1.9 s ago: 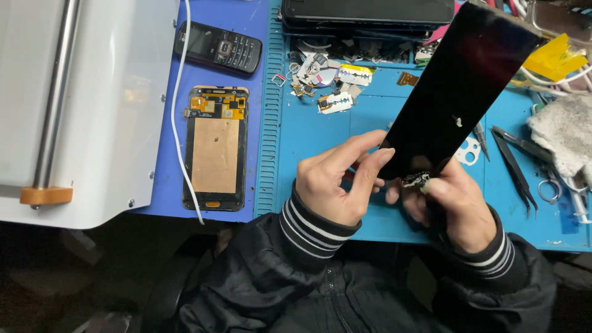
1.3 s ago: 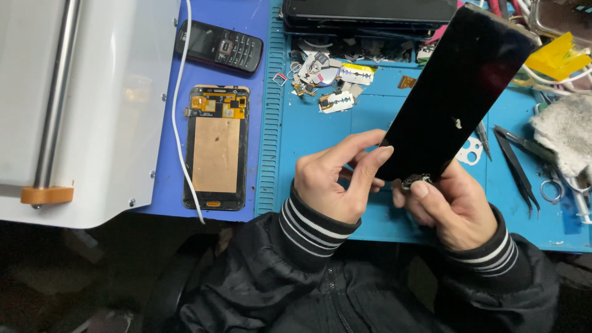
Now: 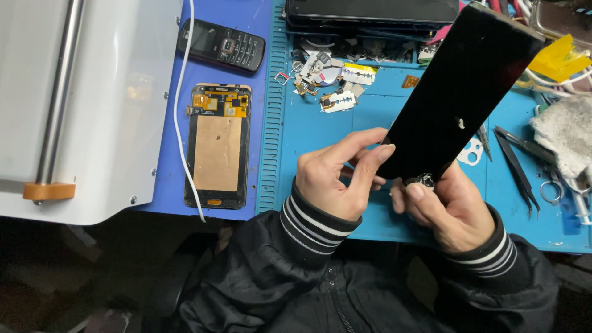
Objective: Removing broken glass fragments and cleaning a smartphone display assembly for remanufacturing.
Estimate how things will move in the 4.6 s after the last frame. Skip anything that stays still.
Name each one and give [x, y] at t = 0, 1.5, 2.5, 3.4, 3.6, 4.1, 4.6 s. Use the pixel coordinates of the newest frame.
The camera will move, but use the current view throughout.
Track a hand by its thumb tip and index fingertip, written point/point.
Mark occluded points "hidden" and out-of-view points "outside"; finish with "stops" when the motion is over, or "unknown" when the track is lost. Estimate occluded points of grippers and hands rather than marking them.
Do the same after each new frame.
small wad of adhesive residue: [423, 179] [426, 175] [416, 182] [421, 178] [422, 178] [425, 180] [425, 195]
right hand: [415, 192]/[404, 156] [406, 176]/[402, 165] [415, 189]/[397, 173] [420, 182]/[408, 177] [409, 184]/[394, 162] [413, 185]/[405, 178] [447, 187]/[407, 172]

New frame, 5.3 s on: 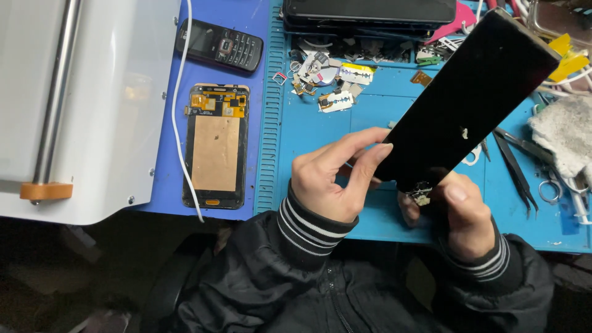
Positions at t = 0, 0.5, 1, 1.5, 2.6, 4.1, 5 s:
black smartphone display panel: [462, 106] [458, 113] [447, 100] [415, 106] [427, 106] [376, 115] [384, 110]
small wad of adhesive residue: [421, 196] [404, 196] [415, 186] hidden [399, 199] hidden hidden
left hand: [382, 152]/[384, 136] [377, 149]/[383, 139] [381, 147]/[390, 142] [398, 161]/[393, 145] [401, 167]/[377, 143] [401, 168]/[398, 166] [399, 162]/[386, 162]
right hand: [453, 190]/[404, 184] [418, 195]/[400, 200] [434, 165]/[428, 170] [407, 184]/[409, 184] [413, 178]/[396, 172] [417, 173]/[408, 181] [409, 186]/[406, 181]

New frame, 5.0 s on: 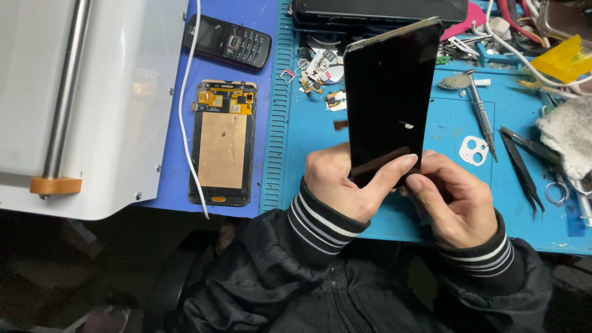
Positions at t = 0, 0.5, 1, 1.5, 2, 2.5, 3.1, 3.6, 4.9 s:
black smartphone display panel: [389, 106] [389, 104] [387, 103] [392, 102] [379, 100] [384, 101] [381, 100] [388, 103] [387, 99]
small wad of adhesive residue: hidden hidden [408, 187] [405, 187] [404, 186] [403, 187] [398, 195] [398, 195] hidden
left hand: [404, 160]/[390, 159] [405, 158]/[395, 169] [404, 159]/[395, 165] [406, 161]/[399, 161] [404, 156]/[393, 163] [403, 160]/[395, 158] [396, 155]/[389, 164] [396, 154]/[385, 170] [399, 154]/[386, 160]
right hand: [412, 184]/[409, 179] [413, 179]/[404, 172] [414, 175]/[405, 171] [423, 165]/[412, 185] [435, 172]/[413, 177] [441, 172]/[415, 172] [416, 187]/[398, 177] [408, 192]/[401, 176] [411, 178]/[400, 173]

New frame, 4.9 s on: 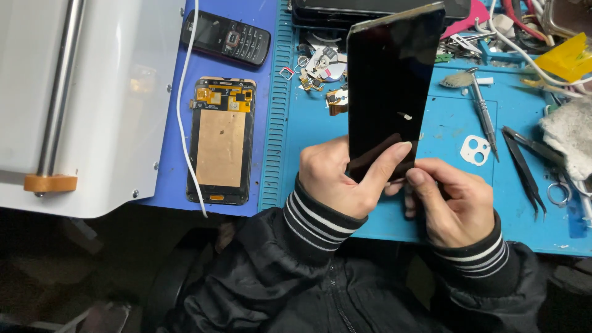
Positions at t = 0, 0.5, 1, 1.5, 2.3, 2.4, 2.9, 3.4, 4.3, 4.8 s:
black smartphone display panel: [389, 96] [383, 93] [383, 93] [380, 92] [382, 95] [393, 100] [374, 93] [350, 84] [394, 104] [426, 135]
small wad of adhesive residue: hidden hidden hidden hidden hidden hidden [397, 181] [426, 166] [439, 157] [446, 153]
left hand: [401, 152]/[388, 158] [396, 147]/[382, 152] [396, 146]/[382, 151] [395, 144]/[381, 153] [401, 146]/[383, 159] [405, 151]/[386, 155] [394, 144]/[375, 159] [382, 133]/[375, 142] [408, 155]/[388, 160] [417, 179]/[399, 183]
right hand: [413, 176]/[401, 172] [413, 179]/[402, 172] [415, 177]/[403, 171] [416, 181]/[404, 173] [407, 181]/[408, 162] [398, 182]/[405, 177] [398, 193]/[407, 163] [441, 163]/[414, 155] [413, 167]/[413, 160] [425, 170]/[441, 140]

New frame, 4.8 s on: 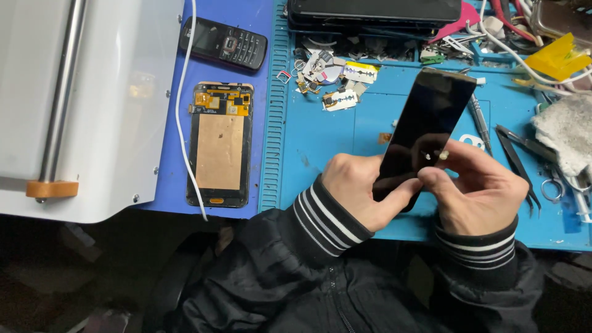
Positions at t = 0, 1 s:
black smartphone display panel: [423, 139] [414, 122]
left hand: [414, 181]/[396, 185] [439, 164]/[415, 181]
right hand: [423, 173]/[437, 144] [448, 147]/[448, 159]

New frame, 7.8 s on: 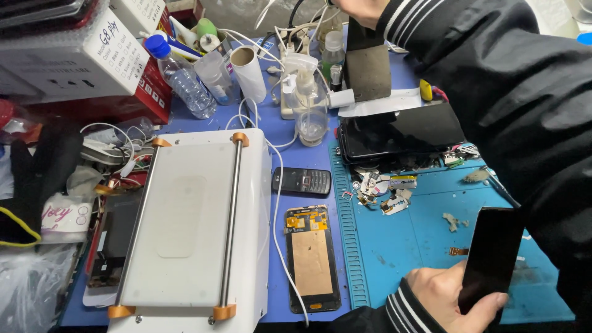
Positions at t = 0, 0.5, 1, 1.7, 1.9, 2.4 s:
black smartphone display panel: [490, 262] [490, 260] [471, 245] [466, 253] [474, 249] [458, 241]
left hand: [501, 295]/[485, 286] [496, 291]/[484, 285] [483, 278]/[467, 278] [486, 279]/[477, 272] [477, 269]/[470, 262] [469, 267]/[459, 260]

